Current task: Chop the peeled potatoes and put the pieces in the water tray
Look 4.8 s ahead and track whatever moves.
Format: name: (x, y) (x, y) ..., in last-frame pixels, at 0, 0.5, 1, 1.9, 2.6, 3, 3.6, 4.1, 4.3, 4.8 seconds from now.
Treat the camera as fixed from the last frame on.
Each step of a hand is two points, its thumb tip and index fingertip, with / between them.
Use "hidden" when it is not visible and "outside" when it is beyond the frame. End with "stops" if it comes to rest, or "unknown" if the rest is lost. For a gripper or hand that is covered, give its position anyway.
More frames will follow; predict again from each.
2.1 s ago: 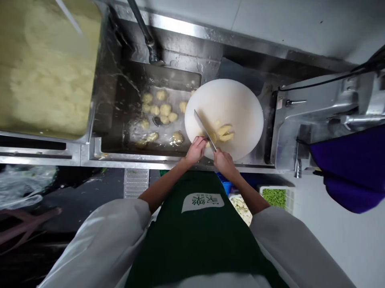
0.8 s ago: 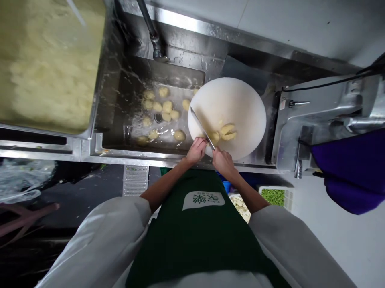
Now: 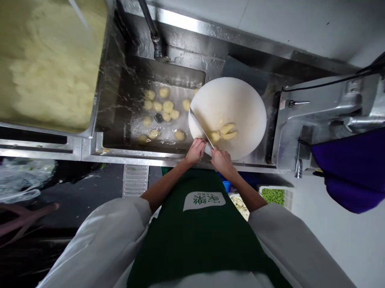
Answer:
steel cleaver: (202, 129) (201, 129) (203, 140) (228, 133) (223, 138) (215, 135) (225, 125) (221, 117) (260, 111) (248, 135)
peeled potato piece: (211, 138) (211, 138) (231, 127) (231, 127) (231, 127) (231, 127) hidden hidden hidden hidden
peeled potato: (154, 134) (154, 134) (154, 134) (166, 120) (212, 137) (211, 138) (217, 134) (217, 135) (225, 129) (202, 128)
left hand: (205, 146)/(207, 144) (205, 147)/(207, 145) (169, 137)/(170, 137) (173, 124)/(167, 120) (209, 142)/(211, 140) (210, 141)/(212, 139) (215, 138)/(217, 136) (215, 135)/(216, 135) (227, 136)/(226, 127) (204, 134)/(202, 124)
right hand: (213, 153)/(214, 153) (213, 152)/(214, 153) (216, 155)/(218, 158) (232, 151)/(234, 151) (232, 158)/(233, 159) (227, 154)/(228, 155) (230, 149)/(231, 150) (228, 139)/(227, 140) (254, 137)/(253, 139) (247, 157)/(247, 157)

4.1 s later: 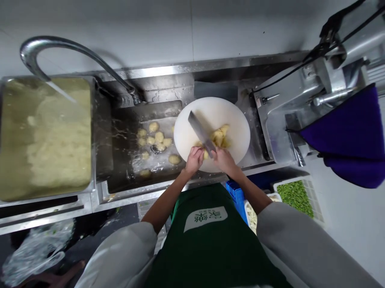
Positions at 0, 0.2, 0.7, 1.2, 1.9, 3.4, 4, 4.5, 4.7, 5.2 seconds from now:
steel cleaver: (202, 134) (233, 117) (233, 141) (199, 157) (227, 157) (204, 140) (200, 139) stops
peeled potato: (203, 151) (209, 143) (188, 148) (198, 155) (201, 155) (202, 154) (201, 154) stops
left hand: (202, 151)/(203, 150) (214, 148)/(211, 140) (192, 153)/(188, 144) (194, 160)/(196, 158) (199, 165)/(206, 150) (203, 148)/(203, 146) (200, 148)/(200, 146) stops
right hand: (214, 151)/(215, 152) (236, 142)/(238, 143) (239, 162)/(241, 161) (213, 174)/(215, 175) (239, 175)/(242, 175) (216, 161)/(218, 161) (211, 158)/(213, 158) stops

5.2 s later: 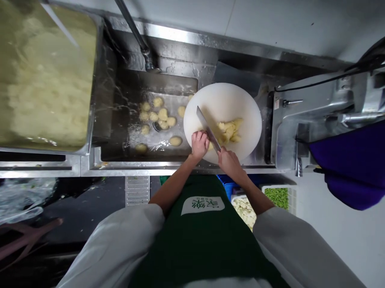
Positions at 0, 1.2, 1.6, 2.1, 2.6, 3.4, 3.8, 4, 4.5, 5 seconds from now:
left hand: (207, 139)/(207, 137) (204, 140)/(205, 138) (202, 141)/(203, 139) (200, 142)/(202, 139) (204, 148)/(203, 140) (209, 149)/(209, 146) (212, 150)/(213, 148) stops

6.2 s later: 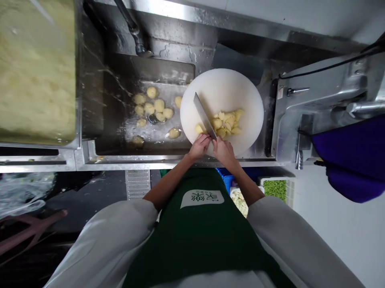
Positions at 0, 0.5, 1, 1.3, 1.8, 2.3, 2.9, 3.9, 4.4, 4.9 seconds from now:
steel cleaver: (205, 118) (200, 118) (198, 116) (194, 113) (191, 108) (190, 106) (190, 103) (201, 101) (265, 132) (241, 140)
peeled potato: (208, 137) (199, 132) (199, 133) (199, 132) (199, 133) (199, 131) (199, 131) (201, 129) hidden hidden
left hand: (210, 143)/(213, 141) (199, 133)/(202, 130) (199, 133)/(202, 130) (197, 133)/(199, 131) (198, 134)/(200, 131) (198, 134)/(200, 132) (197, 134)/(198, 133) (198, 132)/(199, 131) (217, 148)/(218, 124) (235, 143)/(232, 124)
right hand: (215, 142)/(217, 143) (213, 145)/(215, 145) (210, 142)/(212, 143) (205, 137)/(207, 139) (202, 134)/(205, 135) (202, 134)/(204, 136) (203, 132)/(207, 134) (209, 125)/(212, 129) (257, 147)/(260, 151) (235, 154)/(238, 158)

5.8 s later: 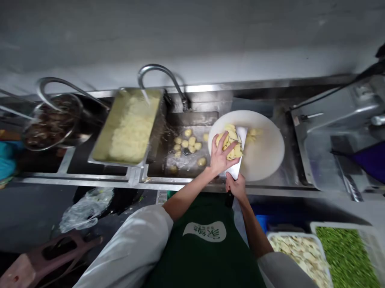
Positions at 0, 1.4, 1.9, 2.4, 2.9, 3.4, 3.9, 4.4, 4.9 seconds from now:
steel cleaver: (236, 156) (235, 149) (269, 141) (270, 165) (245, 156) (242, 150) (133, 123) (129, 123) (189, 145)
pile of potato slices: (232, 143) (113, 134) hidden hidden hidden hidden hidden hidden hidden
small bunch of potato slices: (253, 134) (253, 134) (253, 134) (235, 148) (241, 147) (238, 142) (127, 121) (121, 134) hidden
left hand: (239, 157)/(236, 144) (131, 133)/(131, 133) (212, 153)/(216, 145) (239, 143)/(242, 137) (248, 160)/(246, 147) (246, 153)/(247, 144) (135, 122)/(131, 117) (124, 131)/(121, 125) (210, 130)/(214, 127)
right hand: (226, 173)/(230, 179) (232, 176)/(236, 180) (272, 163)/(273, 161) (271, 180)/(275, 188) (239, 171)/(242, 177) (232, 166)/(234, 173) (142, 143)/(143, 144) (140, 143)/(142, 143) unknown

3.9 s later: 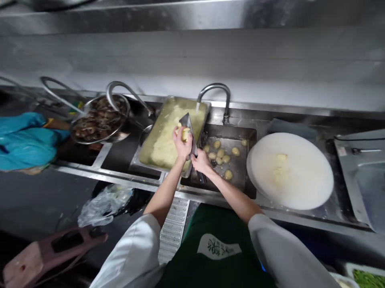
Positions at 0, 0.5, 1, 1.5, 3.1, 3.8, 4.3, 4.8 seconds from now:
steel cleaver: (189, 136) (185, 136) (237, 164) (285, 190) (272, 161) (289, 172) (292, 172) (299, 185)
small bunch of potato slices: (185, 134) (168, 143) hidden hidden hidden hidden hidden hidden
few leftover potato slices: (280, 169) (280, 169) (280, 169) (287, 181) hidden hidden hidden hidden
peeled potato: (229, 174) (229, 174) (229, 174) (229, 174) (229, 174) (222, 174) (283, 174) (289, 178)
left hand: (190, 135)/(187, 129) (172, 140)/(168, 133) (259, 152)/(262, 149) (287, 187)/(284, 176) (202, 148)/(203, 145) (227, 170)/(224, 172) (281, 182)/(282, 168) (284, 181)/(283, 179)

